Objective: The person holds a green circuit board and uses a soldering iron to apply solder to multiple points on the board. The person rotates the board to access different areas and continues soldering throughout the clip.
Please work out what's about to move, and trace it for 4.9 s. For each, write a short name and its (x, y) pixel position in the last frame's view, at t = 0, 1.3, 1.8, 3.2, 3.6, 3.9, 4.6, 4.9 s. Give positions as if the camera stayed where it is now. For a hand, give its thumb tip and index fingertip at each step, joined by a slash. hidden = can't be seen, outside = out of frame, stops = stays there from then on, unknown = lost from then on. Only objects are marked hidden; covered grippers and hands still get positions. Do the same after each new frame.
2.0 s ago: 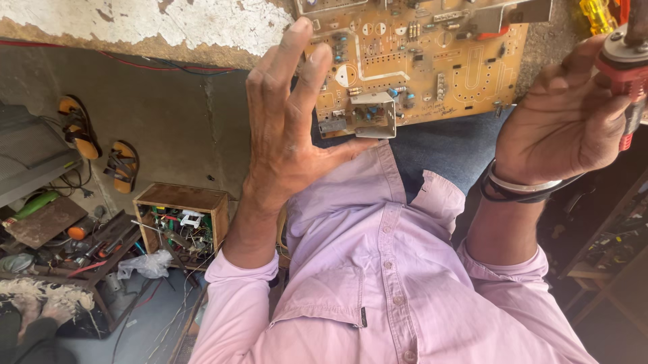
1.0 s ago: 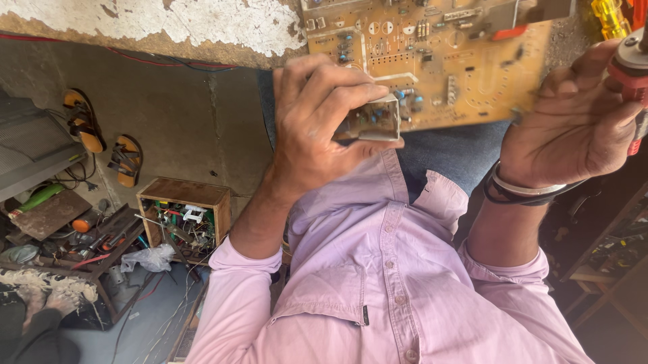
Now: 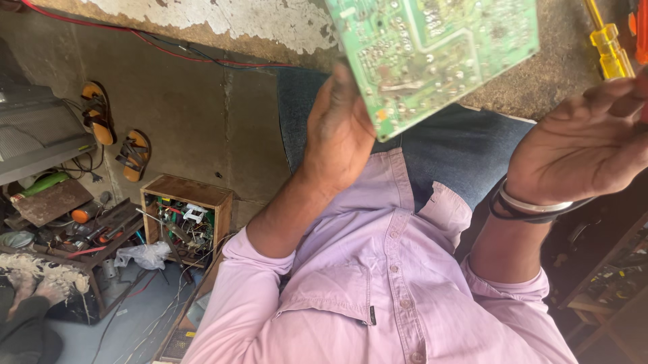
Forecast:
green and tan circuit board: (430, 49) (416, 47) (421, 41) (426, 55) (427, 55) (426, 52) (418, 52) (420, 52)
red-handled soldering iron: hidden (536, 141) (514, 131) (511, 132) (511, 125) (516, 123) (522, 129) (522, 127)
left hand: (335, 76)/(384, 57) (395, 130)/(335, 32) (397, 109)/(326, 8) (397, 111)/(337, 18) (400, 110)/(335, 18) (396, 110)/(331, 14) (398, 116)/(319, 7) (403, 116)/(323, 8)
right hand: outside/(646, 115) (564, 185)/(579, 149) (533, 181)/(546, 139) (521, 180)/(541, 155) (527, 173)/(548, 142) (525, 159)/(526, 128) (544, 169)/(557, 138) (545, 168)/(561, 137)

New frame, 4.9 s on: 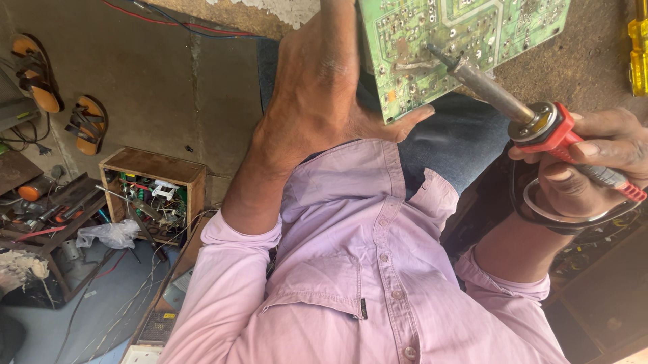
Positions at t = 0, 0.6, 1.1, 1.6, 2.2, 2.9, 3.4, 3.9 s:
red-handled soldering iron: (542, 128) (539, 128) (533, 135) (533, 130) (546, 136) (526, 145) (525, 144) (502, 148)
right hand: (560, 174)/(585, 143) (552, 175)/(579, 146) (548, 176)/(572, 156) (544, 175)/(568, 155) (559, 180)/(583, 157) (537, 183)/(560, 181) (543, 187)/(559, 192) (530, 195)/(539, 190)

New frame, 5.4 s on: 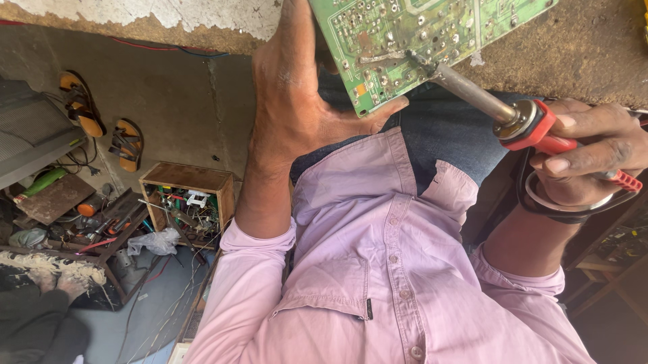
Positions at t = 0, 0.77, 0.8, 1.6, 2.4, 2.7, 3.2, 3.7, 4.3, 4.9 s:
green and tan circuit board: (421, 38) (417, 41) (418, 41) (415, 44) (410, 46) (416, 38) (422, 22) (417, 29) (417, 32) (413, 36)
red-handled soldering iron: (523, 124) (521, 124) (521, 124) (516, 124) (506, 132) (503, 139) (505, 122) (515, 120) (517, 126) (506, 133)
right hand: (545, 171)/(558, 166) (553, 172)/(562, 151) (553, 170)/(562, 151) (542, 172)/(553, 155) (517, 179)/(537, 170) (527, 193)/(528, 177) (552, 160)/(554, 131) (559, 158)/(560, 131) (551, 173)/(561, 154) (531, 175)/(541, 165)

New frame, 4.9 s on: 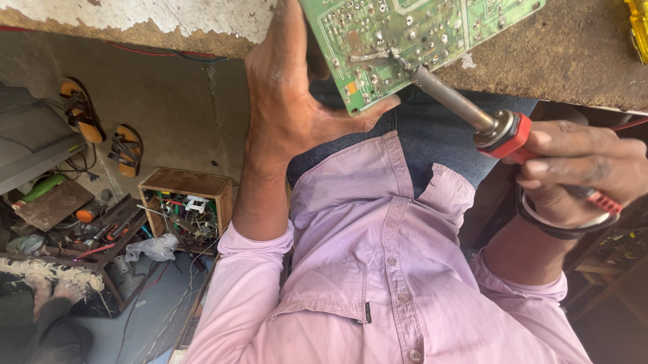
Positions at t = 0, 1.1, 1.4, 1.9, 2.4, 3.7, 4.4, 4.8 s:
red-handled soldering iron: (503, 134) (513, 135) (508, 129) (505, 131) (502, 130) (511, 123) (510, 130) (512, 131)
right hand: (528, 176)/(538, 166) (533, 175)/(543, 136) (535, 170)/(542, 149) (535, 178)/(542, 162) (531, 175)/(538, 160) (541, 169)/(549, 154) (541, 172)/(542, 146) (544, 177)/(547, 158)

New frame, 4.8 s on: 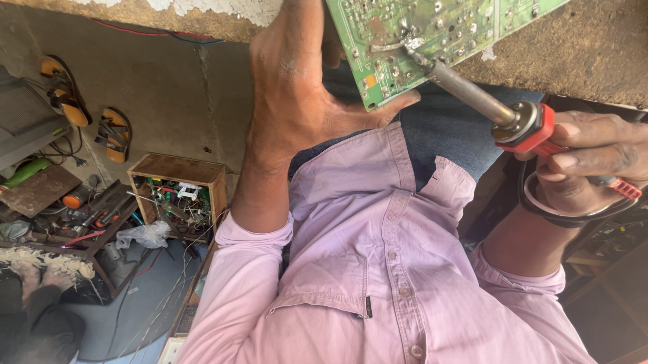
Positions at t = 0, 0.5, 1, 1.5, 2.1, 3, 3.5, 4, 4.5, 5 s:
green and tan circuit board: (429, 34) (428, 35) (424, 36) (424, 34) (423, 35) (425, 38) (124, 120) (86, 164) (434, 36) (443, 41)
red-handled soldering iron: (523, 126) (522, 125) (516, 120) (517, 118) (512, 119) (521, 125) (298, 204) (263, 232) (528, 128) (528, 125)
left hand: (405, 97)/outside (407, 96)/outside (404, 97)/outside (407, 94)/outside (411, 92)/outside (410, 97)/outside (277, 172)/(183, 117) (217, 238)/(147, 213) (402, 126)/outside (403, 128)/outside
right hand: (554, 176)/(559, 156) (552, 174)/(566, 157) (542, 168)/(551, 151) (544, 163)/(555, 150) (542, 173)/(550, 157) (555, 176)/(563, 157) (346, 216)/(338, 207) (311, 237)/(286, 218) (561, 181)/(570, 136) (551, 176)/(573, 129)

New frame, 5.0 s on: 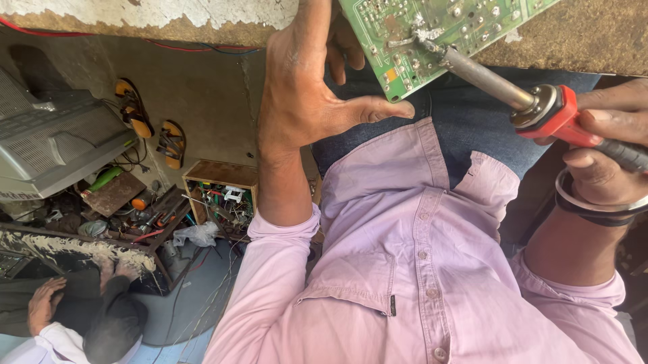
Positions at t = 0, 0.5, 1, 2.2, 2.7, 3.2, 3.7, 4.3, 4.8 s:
red-handled soldering iron: (545, 111) (550, 100) (555, 112) (553, 107) (556, 102) (565, 107) (558, 102) (553, 105) (561, 93)
right hand: (574, 165)/(596, 112) (585, 156)/(597, 108) (597, 161)/(611, 113) (594, 155)/(603, 104) (599, 146)/(606, 97) (611, 155)/(614, 112) (607, 149)/(608, 99) (593, 154)/(604, 103) (608, 137)/(610, 85)

